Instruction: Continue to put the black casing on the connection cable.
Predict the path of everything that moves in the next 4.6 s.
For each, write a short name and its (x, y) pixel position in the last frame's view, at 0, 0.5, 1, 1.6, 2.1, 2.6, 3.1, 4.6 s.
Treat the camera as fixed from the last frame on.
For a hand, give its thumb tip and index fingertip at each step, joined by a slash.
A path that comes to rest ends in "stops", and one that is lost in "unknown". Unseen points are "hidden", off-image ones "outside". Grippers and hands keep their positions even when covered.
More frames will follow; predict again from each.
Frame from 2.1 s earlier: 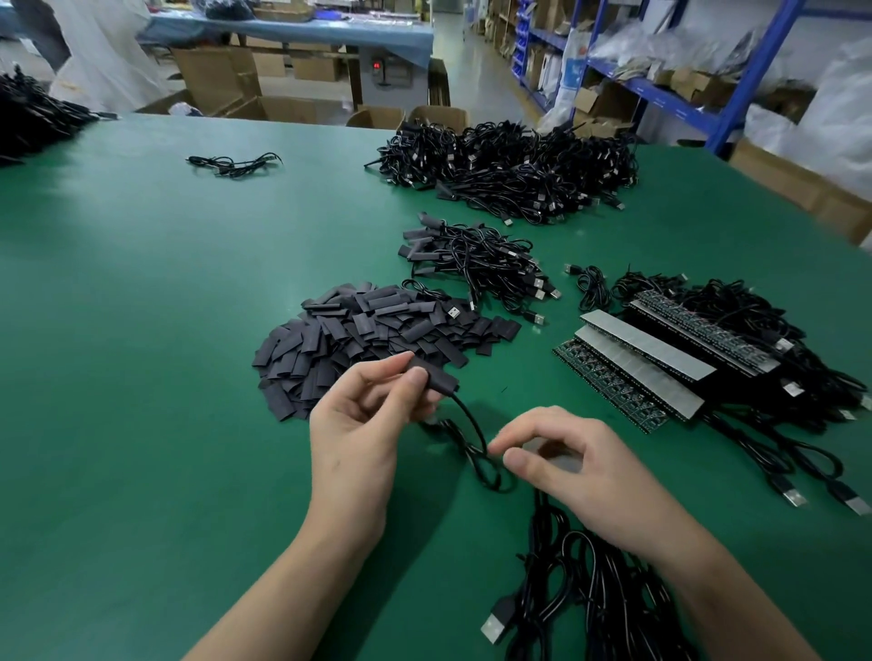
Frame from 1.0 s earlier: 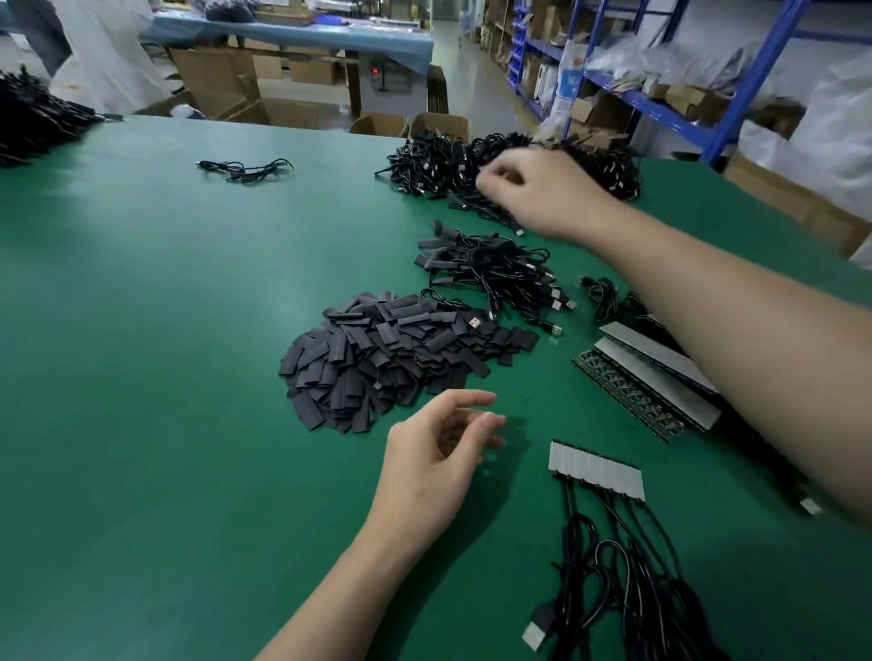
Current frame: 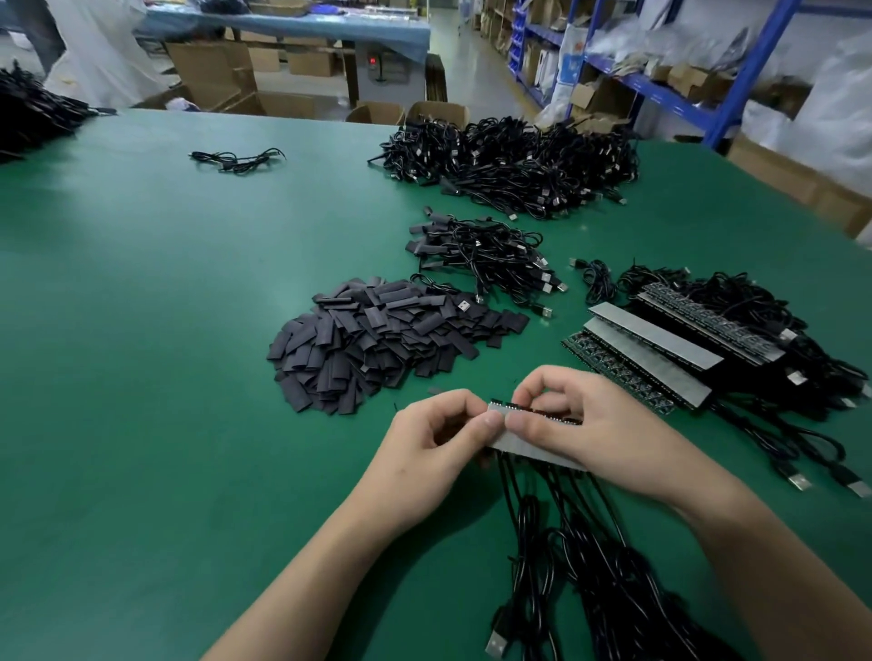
circuit board strip with attached black cables: (572, 538) (571, 539) (579, 546) (590, 547) (587, 553) (579, 537) stops
black USB cable with small circuit board: (529, 545) (533, 555) (535, 559) (534, 554) (527, 535) (664, 433) (604, 363) (527, 416)
left hand: (499, 415)/(490, 446) (500, 407)/(480, 460) (503, 411)/(498, 468) (507, 405)/(500, 469) (488, 390)/(510, 413) (450, 352)/(448, 364) (475, 344)/(487, 327) (488, 415)/(491, 395)
right hand: (500, 422)/(512, 415) (500, 434)/(507, 451) (506, 441)/(513, 455) (514, 434)/(524, 452) (494, 447)/(472, 440) (678, 287)/(662, 304) (592, 356)/(613, 405) (525, 415)/(574, 447)

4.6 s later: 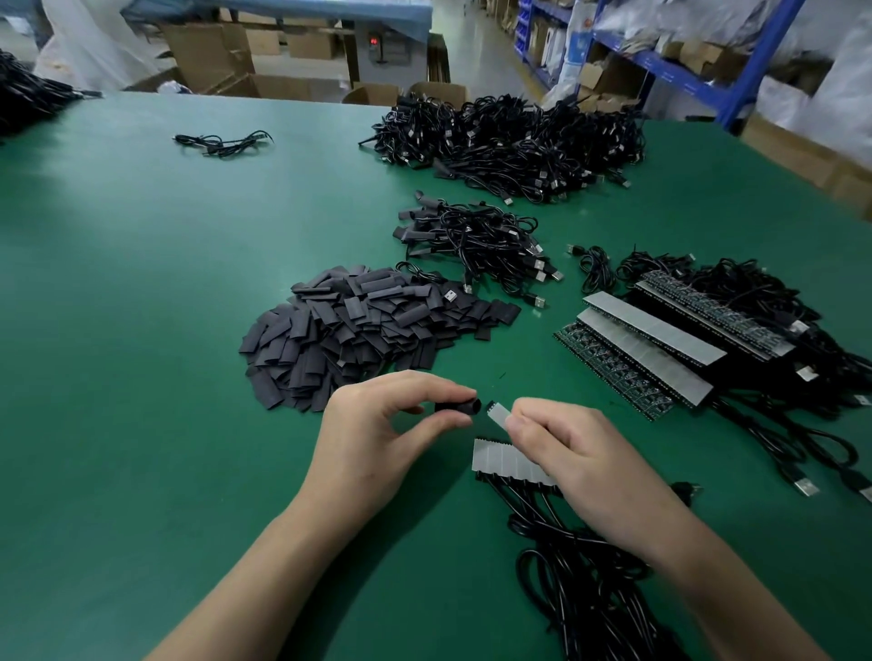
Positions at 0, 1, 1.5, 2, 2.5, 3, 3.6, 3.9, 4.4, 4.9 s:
black USB cable with small circuit board: (504, 418) (502, 440) (506, 433) (531, 440) (511, 434) (512, 439) (522, 428) (518, 425) (498, 425) (499, 423)
black sleeve casing: (459, 406) (471, 432) (462, 427) (473, 437) (467, 432) (469, 437) (467, 425) (460, 423) (472, 425) (463, 425)
left hand: (465, 415)/(469, 393) (481, 437)/(486, 418) (472, 431)/(478, 411) (483, 438)/(487, 419) (477, 435)/(482, 414) (478, 439)/(483, 419) (477, 427)/(481, 409) (475, 422)/(476, 410) (475, 415)/(483, 431) (481, 424)/(489, 423)
right hand: (505, 415)/(557, 451) (495, 440)/(525, 477) (510, 432)/(509, 445) (498, 435)/(490, 449) (505, 432)/(498, 451) (502, 433)/(499, 455) (500, 430)/(502, 444) (502, 425)/(510, 435) (503, 416)/(508, 421) (509, 415)/(509, 411)

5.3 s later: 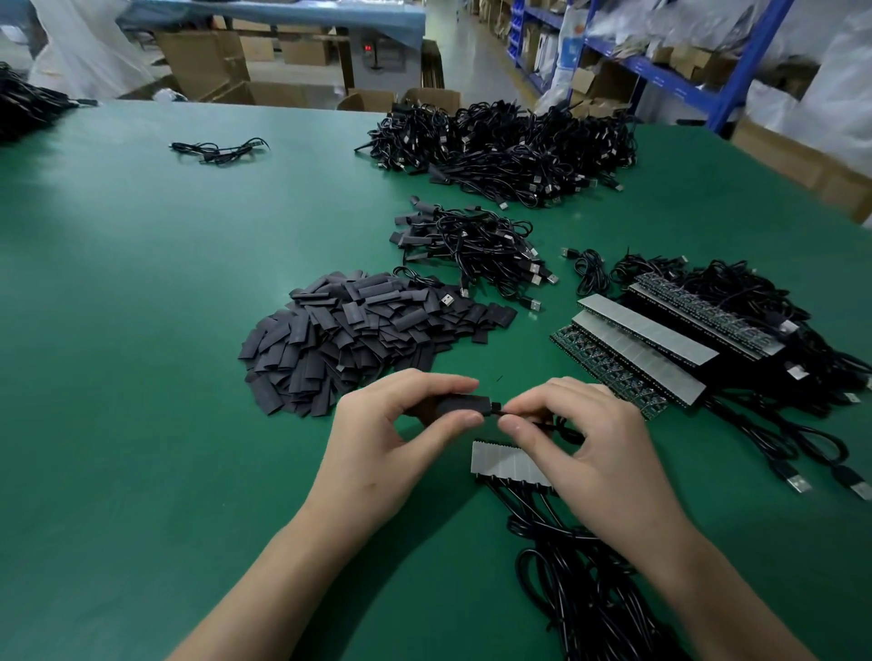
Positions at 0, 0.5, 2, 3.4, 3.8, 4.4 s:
circuit board strip with attached black cables: (559, 548) (559, 548) (557, 540) (551, 518) (568, 518) (563, 547)
black USB cable with small circuit board: (525, 416) (529, 417) (499, 257) hidden hidden hidden
black sleeve casing: (462, 405) (476, 387) (447, 241) hidden hidden hidden
black USB cable with small circuit board: hidden hidden hidden (500, 470) (419, 473) (389, 550)
left hand: (478, 411)/(474, 380) (454, 390)/(458, 364) (512, 468)/(485, 424) (497, 443)/(488, 404) (465, 407)/(491, 384) (504, 436)/(482, 478)
right hand: (503, 420)/(505, 426) (506, 418)/(508, 430) (521, 272)/(516, 273) (502, 404)/(516, 411) (515, 410)/(528, 403) (488, 449)/(501, 462)

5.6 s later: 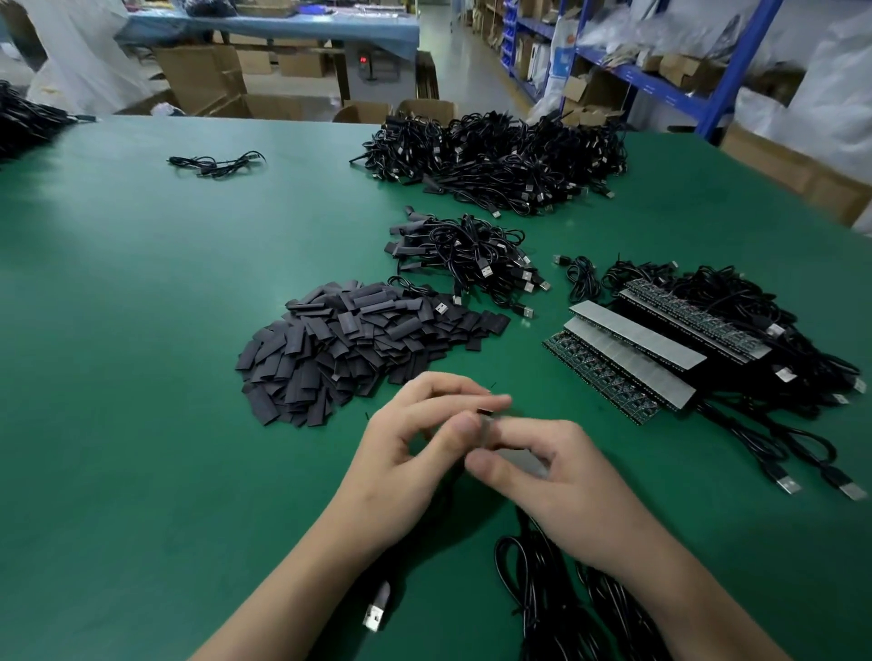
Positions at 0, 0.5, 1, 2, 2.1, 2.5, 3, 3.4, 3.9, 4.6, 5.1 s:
black USB cable with small circuit board: (422, 532) (645, 472) (545, 447) (519, 421) stops
black sleeve casing: hidden hidden (359, 380) (481, 429) (481, 429) (488, 432) stops
left hand: (470, 406)/(501, 399) (375, 390)/(365, 375) (373, 384)/(381, 368) (487, 437)/(483, 414) (489, 439)/(484, 415) (485, 443)/(488, 414) (493, 442)/(497, 420) (492, 443)/(497, 412) (490, 443)/(494, 416) stops
right hand: (465, 453)/(443, 449) (600, 356)/(587, 399) (501, 425)/(503, 450) (505, 420)/(504, 447) (503, 419)/(506, 448) (501, 424)/(486, 434) (510, 430)/(496, 439) (508, 429)/(497, 441) (510, 432)/(497, 440) (506, 433)/(485, 437) (499, 428)/(488, 438)

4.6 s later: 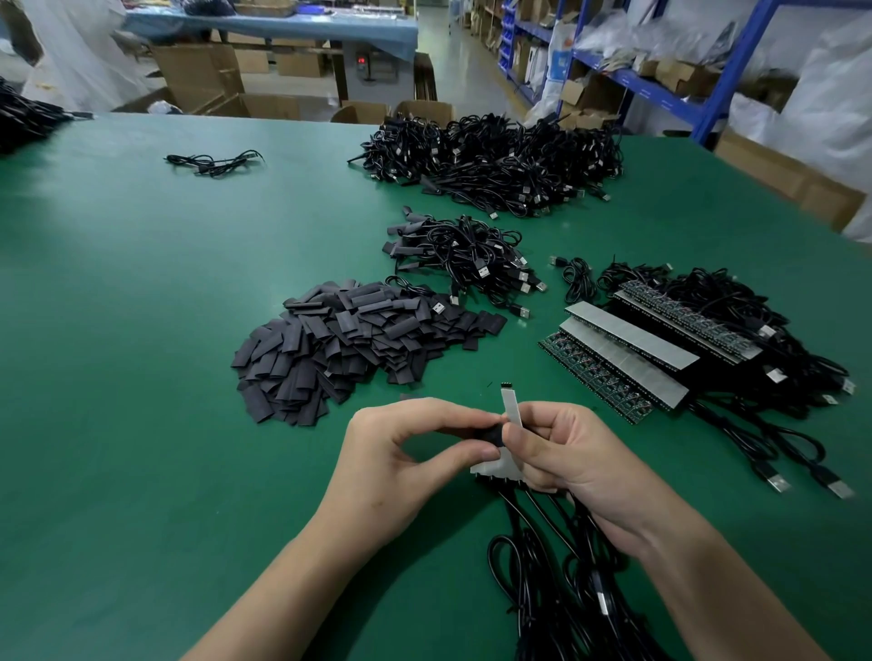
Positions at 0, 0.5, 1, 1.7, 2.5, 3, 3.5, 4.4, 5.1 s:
black USB cable with small circuit board: (514, 412) (514, 412) (518, 414) (518, 411) (535, 425) (531, 437) (531, 434) (535, 421) (526, 439)
black sleeve casing: (485, 435) (485, 435) (488, 434) (488, 429) (500, 443) (492, 456) (485, 446) (495, 448) (488, 440)
left hand: (491, 443)/(493, 417) (490, 444)/(491, 418) (487, 441)/(493, 418) (489, 438)/(491, 414) (474, 419)/(493, 437) (480, 446)/(491, 462) (478, 434)/(484, 449) (479, 443)/(488, 451) (467, 444)/(466, 454)
right hand: (502, 430)/(481, 435) (496, 426)/(485, 435) (501, 428)/(484, 435) (496, 422)/(487, 433) (488, 435)/(509, 439) (482, 457)/(497, 450) (485, 444)/(490, 436) (496, 430)/(493, 423) (476, 464)/(477, 434)

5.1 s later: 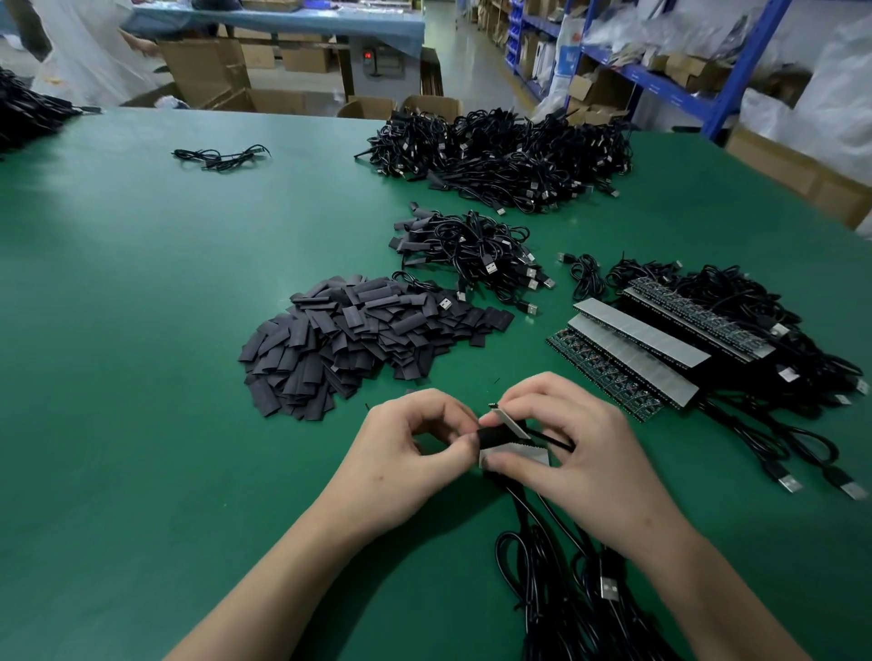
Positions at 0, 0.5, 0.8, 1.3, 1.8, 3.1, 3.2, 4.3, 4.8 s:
black USB cable with small circuit board: (534, 436) (531, 444) (540, 433) (535, 424) (533, 418) (586, 490) (588, 498) (593, 520) (599, 534)
black sleeve casing: (496, 436) (495, 442) (504, 433) (499, 423) (494, 436) (472, 401) (471, 401) (465, 417) (472, 432)
left hand: (474, 440)/(474, 450) (474, 441)/(469, 454) (480, 431)/(485, 444) (512, 438)/(503, 390) (518, 436)/(501, 394) (480, 416)/(479, 396) (478, 414)/(477, 396) (481, 424)/(476, 409) (488, 444)/(481, 423)
right hand: (484, 461)/(485, 430) (486, 449)/(480, 432) (487, 442)/(491, 425) (490, 432)/(491, 418) (502, 433)/(494, 422) (544, 389)/(505, 399) (533, 398)/(505, 423) (513, 417)/(512, 436) (502, 429)/(508, 448)

